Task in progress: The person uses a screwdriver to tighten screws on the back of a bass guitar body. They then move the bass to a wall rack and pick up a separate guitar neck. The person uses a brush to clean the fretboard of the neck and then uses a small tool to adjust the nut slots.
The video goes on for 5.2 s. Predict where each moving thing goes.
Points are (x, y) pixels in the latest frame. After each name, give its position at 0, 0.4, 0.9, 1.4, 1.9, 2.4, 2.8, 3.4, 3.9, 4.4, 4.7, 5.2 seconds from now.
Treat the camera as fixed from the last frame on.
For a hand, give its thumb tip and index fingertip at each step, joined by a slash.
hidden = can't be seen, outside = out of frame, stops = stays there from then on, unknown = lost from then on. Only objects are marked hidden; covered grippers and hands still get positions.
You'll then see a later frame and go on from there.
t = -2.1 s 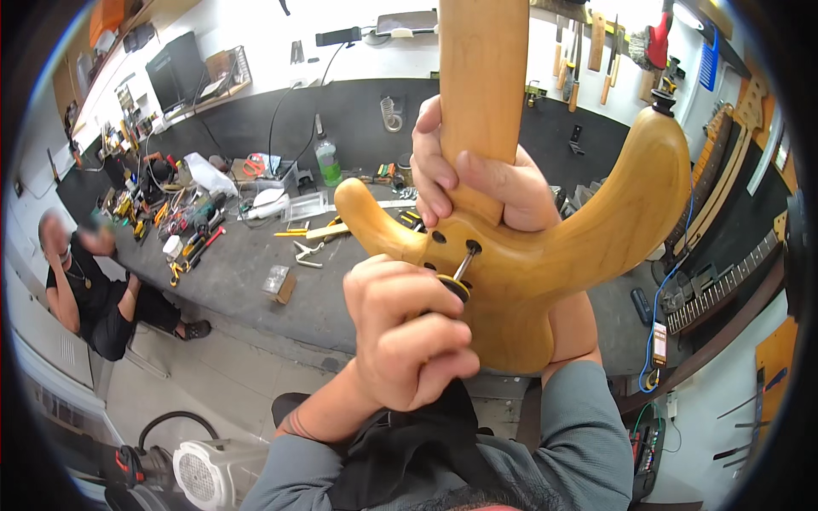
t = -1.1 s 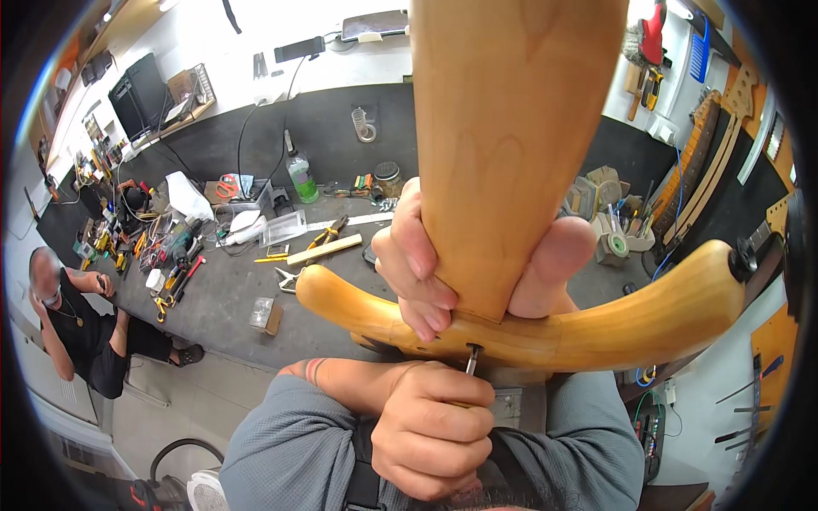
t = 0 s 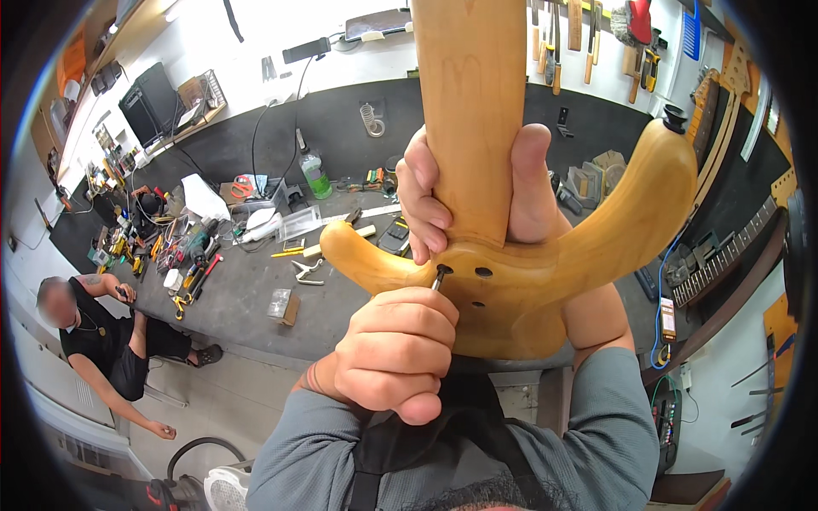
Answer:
natural wood bass guitar: (483, 262) (482, 264) (489, 252) (505, 252) (519, 242) (518, 260) (503, 233) (504, 235) (503, 229) (519, 236) (514, 223) (504, 219)
stubby black and yellow screwdriver: (432, 293) (435, 302) (444, 302) (440, 319) (442, 323) (442, 331) (445, 342) (445, 308) (448, 298) (442, 321) (436, 318) (435, 322)
left hand: (434, 427)/(433, 378) (426, 439)/(429, 389) (460, 387)/(464, 384) (451, 445)/(459, 404) (477, 433)/(461, 407) (481, 439)/(463, 411) (485, 456)/(461, 427) (472, 411)/(451, 381) (479, 389)/(464, 374) (470, 409)/(467, 396) (464, 428)/(458, 390) (478, 422)/(461, 390)
right hand: (585, 122)/(422, 180) (582, 118)/(417, 189) (577, 115)/(415, 189) (572, 122)/(406, 209) (593, 135)/(423, 229) (594, 147)/(417, 234) (559, 89)/(435, 162) (570, 87)/(425, 160) (560, 90)/(416, 171) (542, 99)/(425, 205) (535, 95)/(424, 205) (549, 95)/(417, 212)

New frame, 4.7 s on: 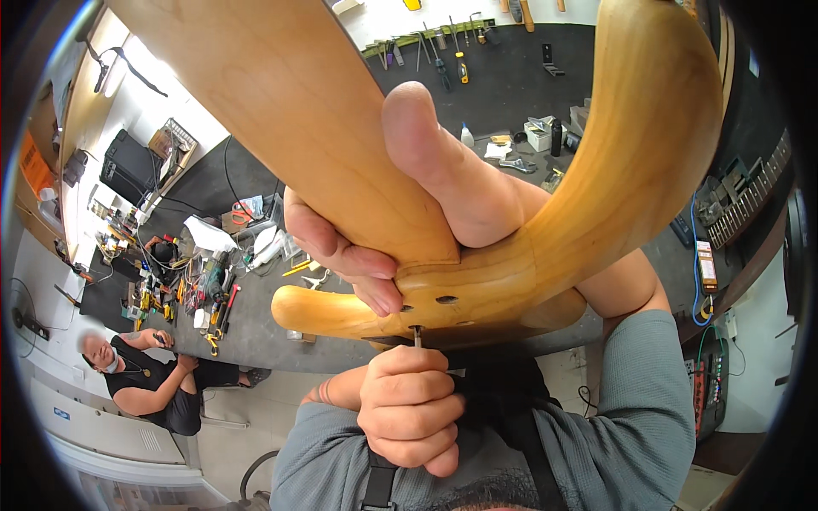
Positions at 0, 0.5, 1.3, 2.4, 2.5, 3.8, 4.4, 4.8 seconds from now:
natural wood bass guitar: (441, 275) (428, 270) (443, 235) (448, 249) (452, 251) (434, 259) (441, 290) (440, 274)
stubby black and yellow screwdriver: (418, 349) (423, 349) (463, 319) (463, 318) (466, 320) (433, 334) (442, 329) (444, 317)
left hand: (456, 467)/(453, 423) (478, 452)/(457, 421) (490, 436)/(481, 401) (502, 447)/(502, 402) (508, 451)/(504, 405) (450, 493)/(452, 435) (461, 488)/(454, 430) (489, 469)/(478, 421)
right hand: (407, 60)/(336, 258) (440, 46)/(339, 262) (462, 12)/(330, 188) (438, 30)/(329, 219) (441, 32)/(330, 222) (446, 29)/(339, 215) (450, 31)/(322, 251) (400, 67)/(327, 242)

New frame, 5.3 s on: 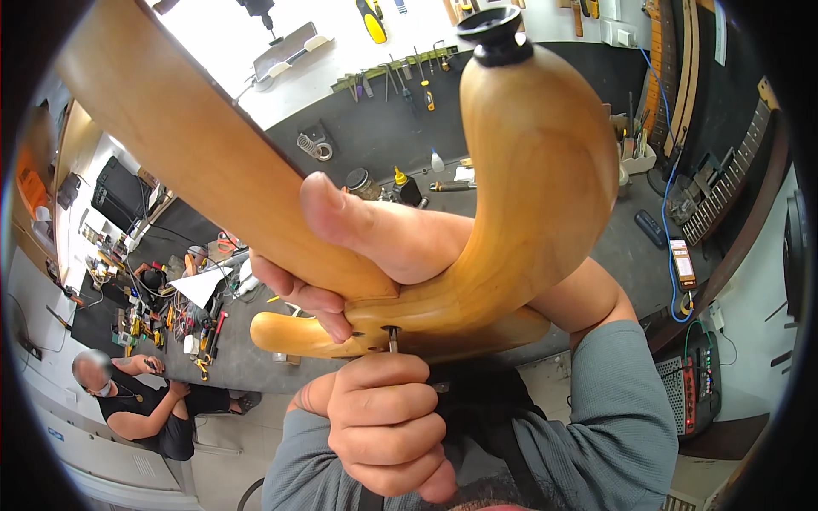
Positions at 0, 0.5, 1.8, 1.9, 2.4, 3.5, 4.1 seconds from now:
natural wood bass guitar: (383, 309) (382, 308) (375, 278) (377, 277) (373, 304) (511, 323) (457, 385)
stubby black and yellow screwdriver: (392, 354) (403, 343) (372, 341) (372, 341) (373, 353) (390, 239) (426, 213)
left hand: (454, 494)/(436, 442) (471, 457)/(440, 432) (390, 443)/(393, 413) (391, 440)/(392, 415) (409, 467)/(405, 438) (385, 253)/(381, 232) (283, 186)/(293, 166)
right hand: (297, 167)/(299, 298) (321, 156)/(304, 290) (392, 89)/(305, 244) (395, 89)/(306, 244) (353, 132)/(296, 292) (687, 269)/(591, 259) (612, 337)/(453, 268)

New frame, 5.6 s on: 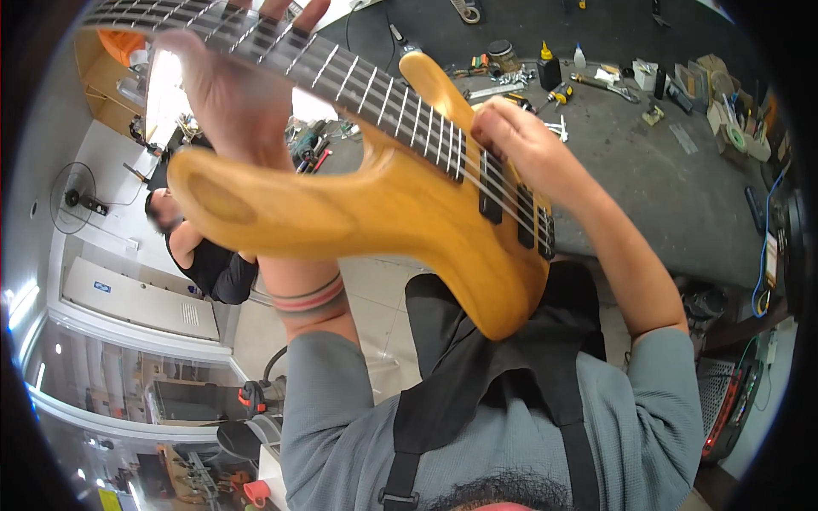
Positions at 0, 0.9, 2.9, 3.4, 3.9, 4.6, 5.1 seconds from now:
natural wood bass guitar: (428, 160) (511, 107) (476, 160) (467, 186) (529, 106) (626, 133) (652, 123)
medium black and yellow screwdriver: hidden hidden hidden hidden (165, 255) (194, 212) (219, 181)
right hand: (481, 110)/(478, 131) (532, 74)/(509, 95) (542, 203)/(537, 168) (537, 206)/(531, 169) (559, 112)/(558, 65) (632, 36)/outside (680, 47)/outside

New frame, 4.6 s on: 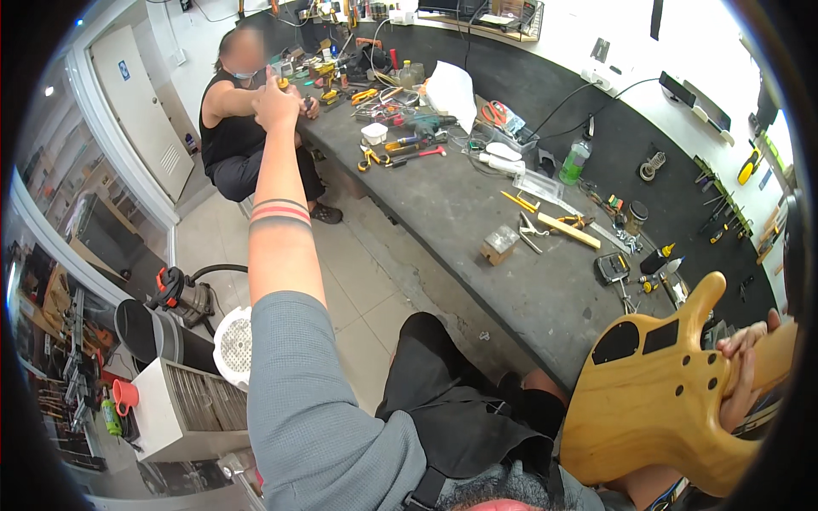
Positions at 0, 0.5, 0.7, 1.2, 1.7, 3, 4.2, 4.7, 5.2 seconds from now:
natural wood bass guitar: (700, 381) (711, 382) (710, 382) (706, 347) (658, 307) (630, 331) (593, 324) (626, 332) (690, 335)
medium black and yellow screwdriver: (282, 84) (407, 102) (446, 111) (745, 216) (780, 233) (722, 297) (745, 224) hidden hidden
left hand: (291, 85)/(274, 81) (411, 104)/(419, 114) (449, 118)/(454, 125) (704, 204)/(696, 212) (708, 182)/(686, 180) (639, 199)/(644, 188) (586, 204)/(587, 192) (636, 196)/(638, 187) (772, 266)/(736, 201)
right hand: (748, 349)/(766, 307) (755, 367)/(770, 323) (754, 366)/(771, 322) (735, 285)/(743, 246) (730, 146)/(700, 121) (710, 292)/(706, 284) (733, 220)/(736, 218) (712, 220)/(718, 227) (717, 242)/(716, 243)

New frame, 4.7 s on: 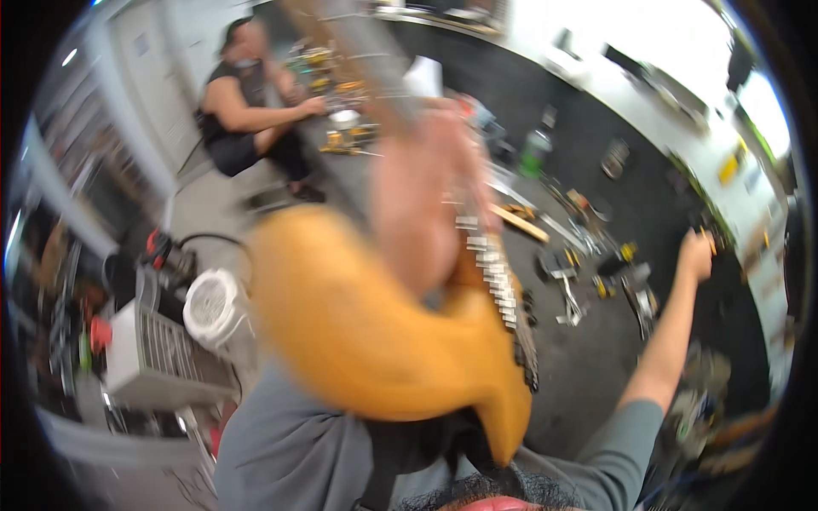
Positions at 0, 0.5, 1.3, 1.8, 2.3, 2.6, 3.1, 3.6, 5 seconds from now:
natural wood bass guitar: (447, 287) (574, 317) (650, 313) (622, 319) (612, 352) (609, 358) (633, 361) (644, 369) (626, 373)
long black and yellow screwdriver: hidden (342, 149) (342, 149) (342, 149) (342, 149) (342, 149) (342, 149) (358, 151) (339, 181)
left hand: (428, 123)/(463, 123) (707, 210)/(649, 140) (737, 246)/(692, 163) (375, 178)/(380, 173) (315, 127)/(308, 126) (326, 132)/(318, 126) (321, 136)/(316, 126) (356, 162)/(359, 153) (355, 195)/(352, 162)
right hand: (686, 224)/(694, 233) (683, 243)/(686, 247) (733, 261)/(697, 224) (673, 294)/(683, 226) (664, 338)/(692, 289) (660, 337)/(692, 288) (677, 342)/(703, 285) (697, 358)/(722, 303) (680, 373)/(708, 304)

